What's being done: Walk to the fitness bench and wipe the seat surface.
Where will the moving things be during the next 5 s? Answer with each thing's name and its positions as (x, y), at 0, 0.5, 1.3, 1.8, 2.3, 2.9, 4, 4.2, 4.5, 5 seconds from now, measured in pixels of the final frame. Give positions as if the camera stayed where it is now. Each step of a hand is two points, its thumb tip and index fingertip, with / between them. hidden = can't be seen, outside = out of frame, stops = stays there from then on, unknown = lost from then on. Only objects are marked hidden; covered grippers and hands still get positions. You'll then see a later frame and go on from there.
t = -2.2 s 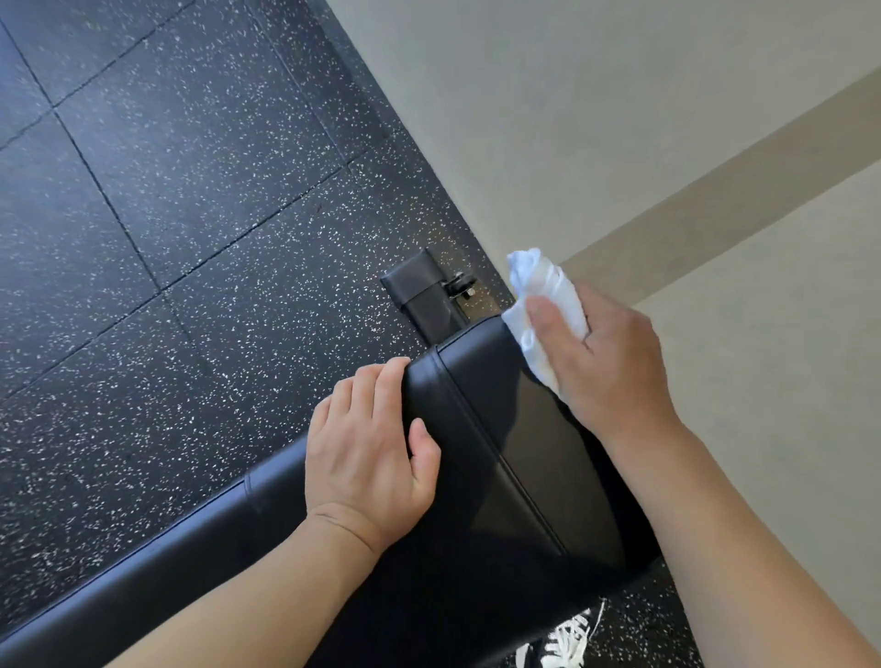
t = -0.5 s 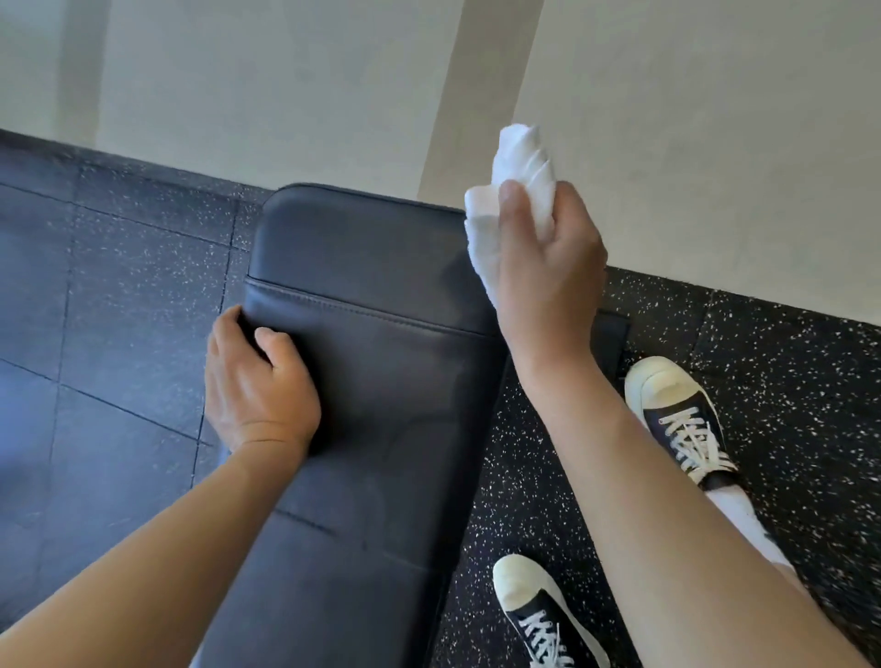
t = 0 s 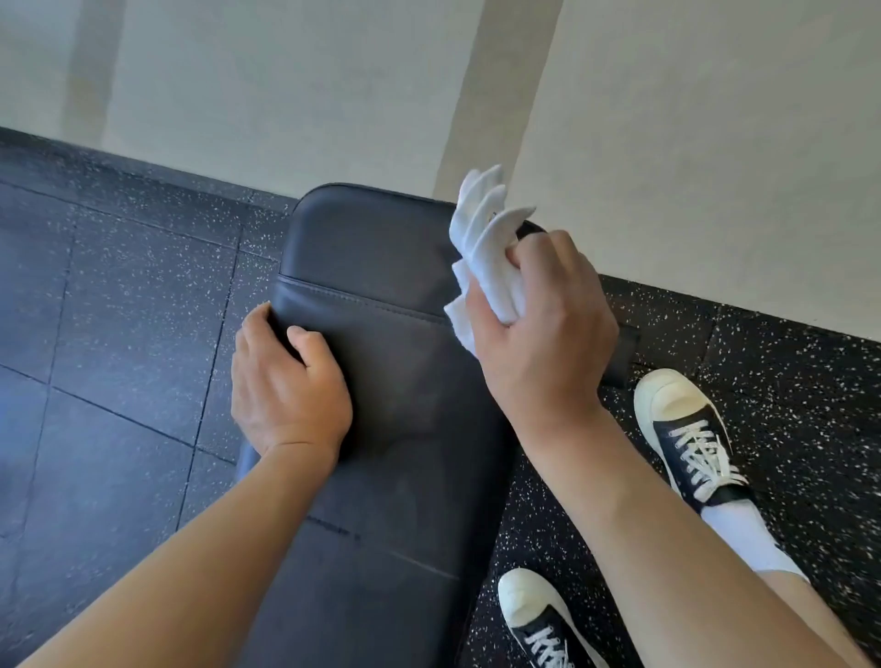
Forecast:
white cleaning cloth: (485, 248) (284, 257) (242, 225) (298, 190) (331, 319) (239, 396) (243, 515) (296, 387) outside outside
left hand: (289, 331)/(272, 310) (295, 330)/(274, 313) (297, 334)/(277, 321) (295, 328)/(275, 314) (267, 513)/(231, 477) (234, 606)/(211, 580) (231, 622)/(212, 583) (234, 617)/(215, 578) outside/(194, 659) outside
right hand: (481, 276)/(518, 280) (322, 287)/(293, 204) (268, 240)/(262, 204) (294, 202)/(318, 191) (324, 337)/(359, 313) (234, 415)/(218, 366) (275, 524)/(253, 488) (295, 403)/(313, 370) outside outside

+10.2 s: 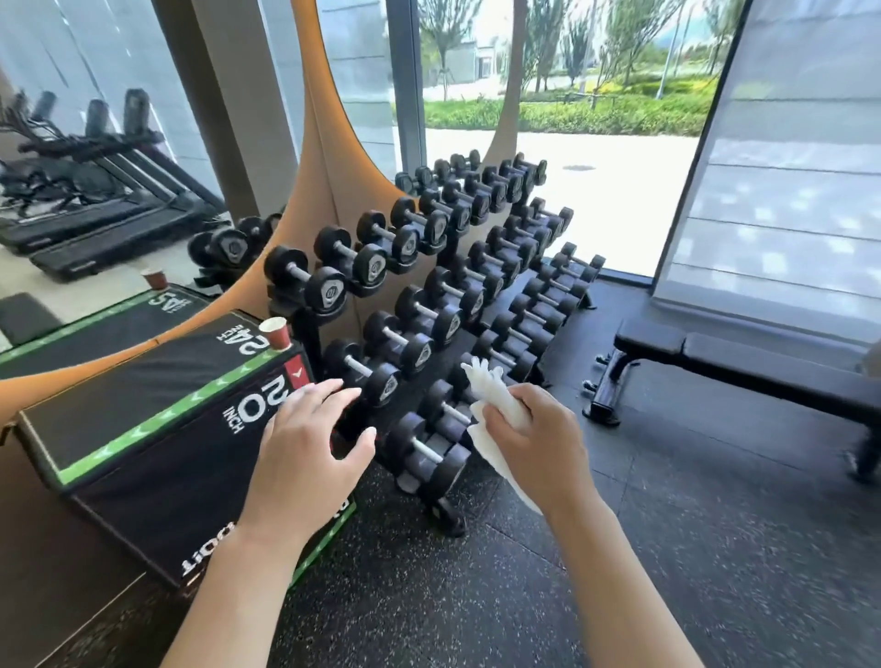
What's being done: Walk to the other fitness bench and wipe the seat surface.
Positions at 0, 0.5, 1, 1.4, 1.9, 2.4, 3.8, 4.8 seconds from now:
white cleaning cloth: (494, 399) (523, 332) (515, 276) (557, 274) (679, 257) (694, 230) (679, 187) (661, 254)
left hand: (368, 430)/(356, 391) (427, 334)/(426, 308) (435, 281)/(439, 261) (479, 273)/(484, 254) (598, 243)/(601, 230) (628, 225)/(632, 211) (630, 194)/(630, 186) (618, 251)/(615, 255)
right hand: (490, 407)/(498, 410) (516, 330)/(521, 336) (508, 281)/(513, 281) (550, 276)/(556, 276) (673, 260)/(678, 261) (688, 233)/(693, 236) (675, 188)/(677, 190) (658, 254)/(660, 253)

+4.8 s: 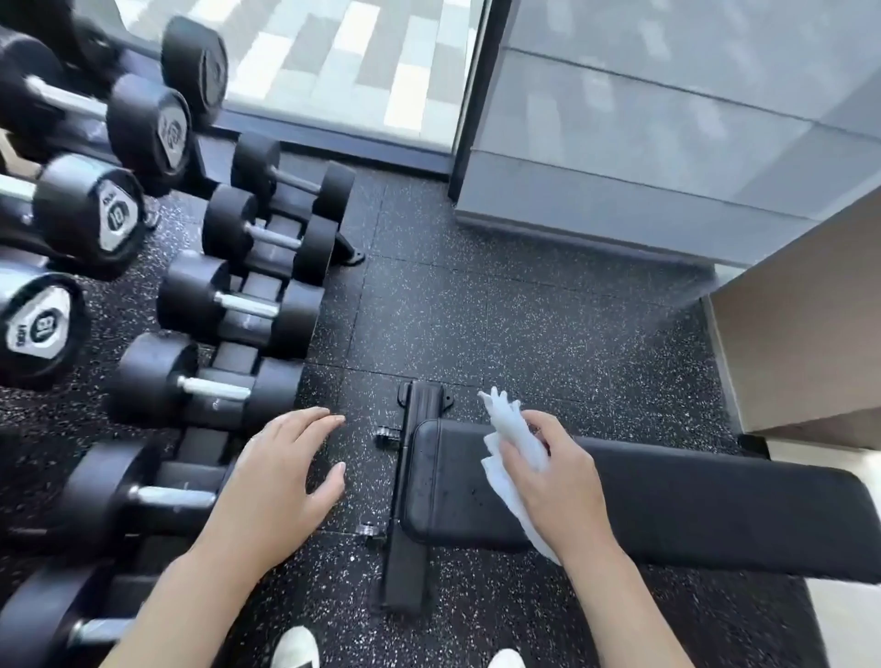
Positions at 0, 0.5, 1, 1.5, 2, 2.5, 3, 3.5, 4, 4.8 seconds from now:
white cleaning cloth: (513, 438) (443, 436) (418, 471) (421, 410) (425, 453) (429, 482) (449, 426) (496, 416) (463, 426) (467, 456)
left hand: (343, 466)/(341, 424) (414, 500)/(400, 458) (430, 549)/(403, 491) (436, 549)/(403, 489) (435, 547)/(399, 489) (412, 488)/(407, 463) (430, 459)/(418, 433) stops
right hand: (503, 441)/(511, 424) (438, 436)/(441, 415) (420, 486)/(423, 468) (419, 414)/(429, 408) (425, 465)/(429, 447) (430, 493)/(434, 474) (452, 435)/(457, 429) (495, 426)/(499, 426) (463, 438)/(469, 432) (467, 472)/(473, 453)

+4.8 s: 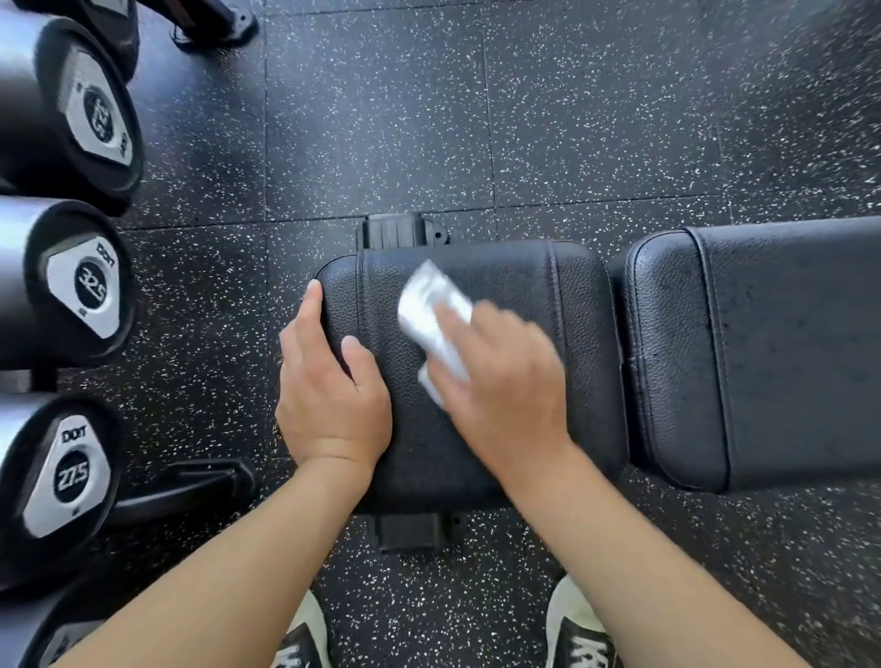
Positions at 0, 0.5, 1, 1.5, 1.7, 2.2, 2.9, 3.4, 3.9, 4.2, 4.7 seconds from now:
white cleaning cloth: (434, 317) (512, 344) (526, 419) (442, 408) (571, 334) (582, 442) (566, 260) (537, 230) (522, 234) (492, 241) (536, 238)
left hand: (350, 338)/(314, 284) (347, 339)/(312, 286) (333, 342)/(308, 287) (324, 346)/(309, 289) (336, 355)/(337, 296) (454, 295)/(452, 243) (451, 298)/(444, 246) (451, 300)/(443, 247) (449, 306)/(441, 251) (450, 311)/(442, 254) (449, 309)/(431, 251)
right hand: (437, 351)/(448, 306) (511, 372)/(527, 344) (526, 448)/(541, 403) (447, 440)/(465, 395) (566, 356)/(589, 317) (583, 467)/(598, 426) (567, 276)/(577, 255) (533, 211)/(554, 245) (502, 220)/(553, 238) (471, 229)/(516, 243) (521, 218)/(562, 249)

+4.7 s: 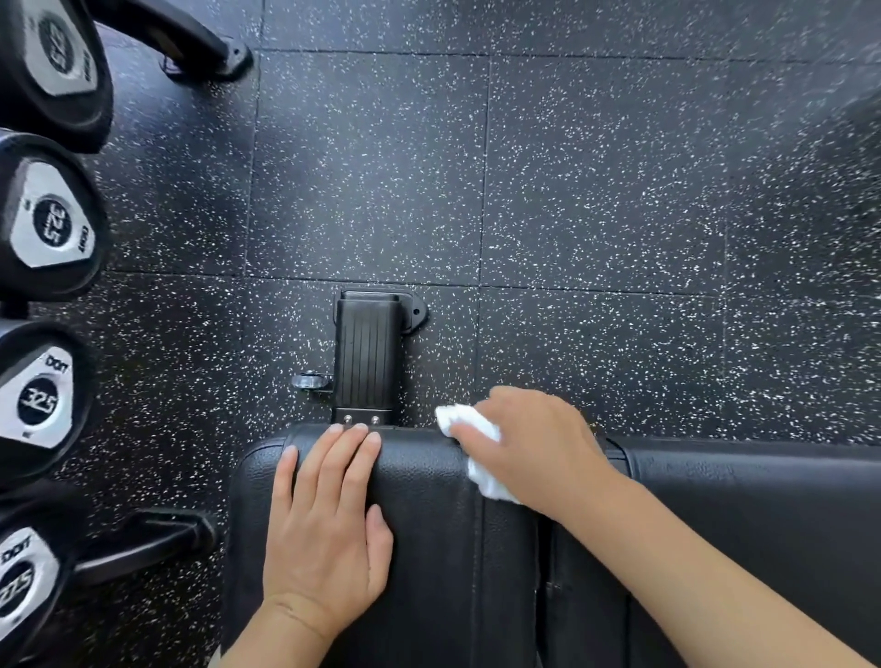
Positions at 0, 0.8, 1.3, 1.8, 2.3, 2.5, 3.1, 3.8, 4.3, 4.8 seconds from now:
white cleaning cloth: (472, 438) (366, 429) (315, 418) (258, 543) (230, 613) (215, 605) (389, 457) (442, 507) (385, 549) (514, 512)
left hand: (372, 507)/(365, 433) (350, 539)/(352, 464) (347, 634)/(345, 545) (354, 618)/(353, 537) (356, 622)/(339, 548) (349, 627)/(349, 549) (305, 530)/(311, 465) (342, 475)/(347, 426) (352, 493)/(362, 430) (422, 560)/(453, 492)
right hand: (458, 418)/(499, 449) (333, 419)/(388, 435) (290, 415)/(340, 427) (206, 608)/(199, 612) (234, 600)/(220, 584) (205, 581)/(214, 566) (377, 449)/(413, 470) (446, 522)/(457, 491) (373, 565)/(407, 533) (511, 521)/(539, 494)

